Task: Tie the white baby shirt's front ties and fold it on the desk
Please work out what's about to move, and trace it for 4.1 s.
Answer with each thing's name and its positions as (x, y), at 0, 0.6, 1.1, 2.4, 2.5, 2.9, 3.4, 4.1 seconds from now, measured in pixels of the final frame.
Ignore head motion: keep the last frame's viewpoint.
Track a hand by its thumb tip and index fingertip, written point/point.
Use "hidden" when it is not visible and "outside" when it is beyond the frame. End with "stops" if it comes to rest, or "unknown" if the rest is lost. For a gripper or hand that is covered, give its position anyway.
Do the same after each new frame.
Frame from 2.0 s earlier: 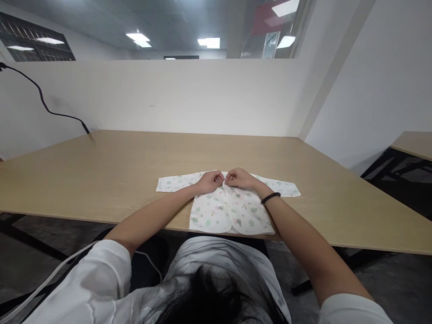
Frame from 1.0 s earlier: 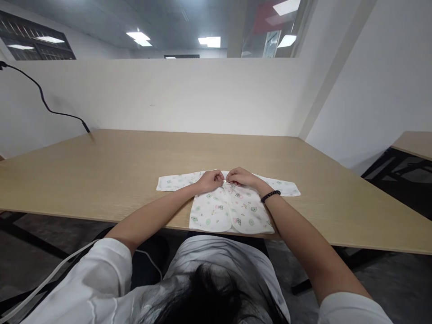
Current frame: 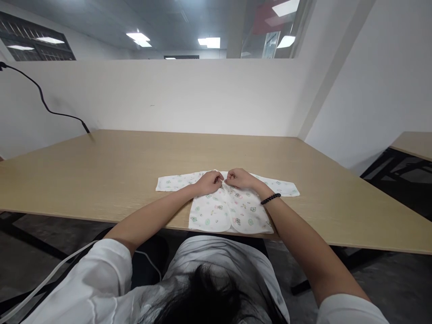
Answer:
left hand: (219, 184)/(223, 183) (225, 190)/(221, 192) (225, 192)/(224, 194) (225, 195)/(222, 195) (225, 195)/(222, 195) (227, 193)/(220, 194) (225, 194)/(222, 194) (224, 194)/(224, 192)
right hand: (227, 184)/(232, 185) (228, 194)/(236, 193) (233, 195)/(234, 193) (229, 197)/(231, 195) (229, 198)/(231, 195) (230, 196)/(231, 195) (231, 193)/(232, 193) (225, 206)/(235, 202)

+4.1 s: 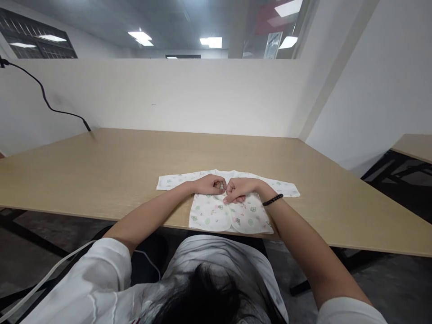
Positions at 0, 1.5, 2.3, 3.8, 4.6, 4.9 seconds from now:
left hand: (224, 194)/(225, 192) (230, 211)/(227, 207) (229, 210)/(226, 208) (228, 208)/(224, 206) (224, 207)/(223, 205) (225, 205)/(221, 200)
right hand: (225, 206)/(236, 202) (236, 207)/(236, 205) (234, 210)/(233, 209) (232, 209)/(232, 207) stops

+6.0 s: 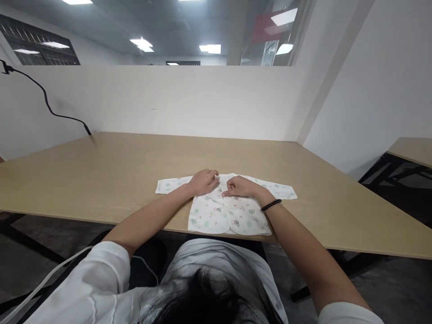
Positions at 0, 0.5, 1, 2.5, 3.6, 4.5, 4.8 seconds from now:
white patterned baby shirt: (226, 203) (227, 204) (227, 202) (219, 191) stops
left hand: (219, 181)/(218, 178) (221, 184)/(219, 173) (202, 179)/(204, 175) (194, 183)/(189, 189) (166, 185)/(169, 183) (181, 172)/(190, 168) (200, 167)/(208, 164)
right hand: (222, 197)/(234, 193) (225, 185)/(228, 175) (244, 179)/(244, 178) (248, 188)/(244, 190) (277, 194)/(275, 190) (237, 193)/(222, 190) (235, 190)/(221, 185)

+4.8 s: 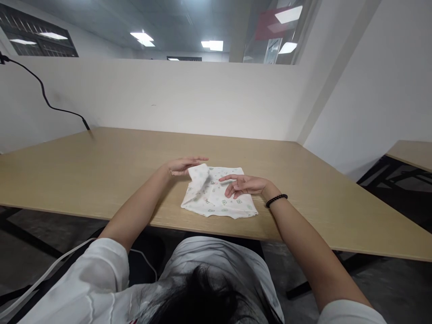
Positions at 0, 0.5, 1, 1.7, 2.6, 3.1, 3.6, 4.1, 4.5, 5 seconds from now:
white patterned baby shirt: (219, 192) (219, 192) (220, 191) (217, 204) (224, 193) (222, 192) (222, 191) (221, 192) stops
left hand: (200, 164)/(208, 162) (213, 177)/(219, 174) (202, 214)/(205, 191) (187, 231)/(199, 212) unknown
right hand: (235, 189)/(221, 183) (218, 193)/(223, 187) (221, 196)/(229, 192) (243, 245)/(237, 216) (255, 190)/(250, 192) (248, 189)/(251, 181) (230, 202)/(236, 188) (261, 185)/(258, 190) (254, 209)/(254, 208) (253, 204)/(254, 211)

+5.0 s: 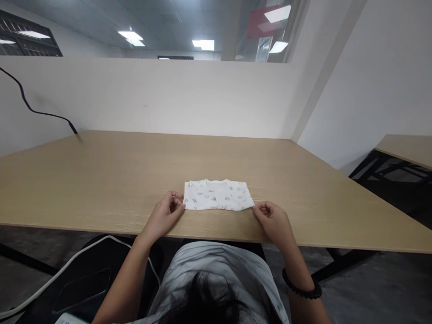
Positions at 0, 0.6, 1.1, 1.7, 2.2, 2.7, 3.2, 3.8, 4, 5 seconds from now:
white patterned baby shirt: (217, 195) (217, 195) (216, 193) (215, 199) (216, 200) (219, 196) (219, 196) (217, 201) (217, 201) (219, 205)
left hand: (184, 204)/(182, 200) (224, 233)/(223, 205) (215, 204)/(204, 186) (217, 204)/(207, 190) (188, 194)/(195, 189) (190, 197)/(196, 183) (210, 198)/(206, 185) (215, 206)/(213, 193) (206, 201)/(199, 189) (181, 200)/(180, 184)
right hand: (253, 206)/(254, 212) (223, 224)/(223, 203) (217, 200)/(219, 186) (222, 199)/(225, 187) (241, 192)/(237, 191) (243, 195)/(242, 187) (230, 194)/(233, 180) (217, 198)/(218, 186) (223, 199)/(227, 187) (249, 201)/(252, 188)

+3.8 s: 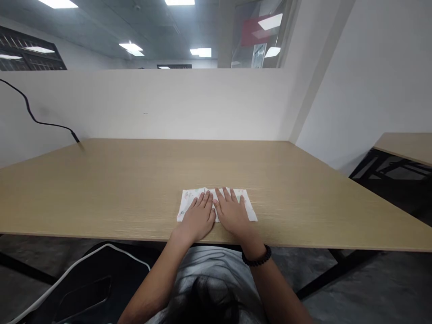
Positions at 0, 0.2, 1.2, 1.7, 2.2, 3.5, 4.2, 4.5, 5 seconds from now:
white patterned baby shirt: (216, 204) (216, 205) (218, 208) (220, 219) (217, 308) (222, 299) (225, 291) (226, 277) (218, 287)
left hand: (214, 209)/(212, 196) (205, 205)/(199, 192) (180, 204)/(179, 188) (218, 247)/(223, 218) (222, 289)/(229, 300) (236, 300)/(234, 289) (233, 283)/(233, 282) (220, 252)/(221, 261) (212, 269)/(219, 276)
right hand: (216, 201)/(217, 189) (221, 202)/(225, 190) (248, 204)/(251, 191) (225, 222)/(222, 217) (236, 301)/(232, 303) (235, 279)/(232, 280) (241, 276)/(242, 284) (259, 252)/(257, 256) (231, 281)/(221, 279)

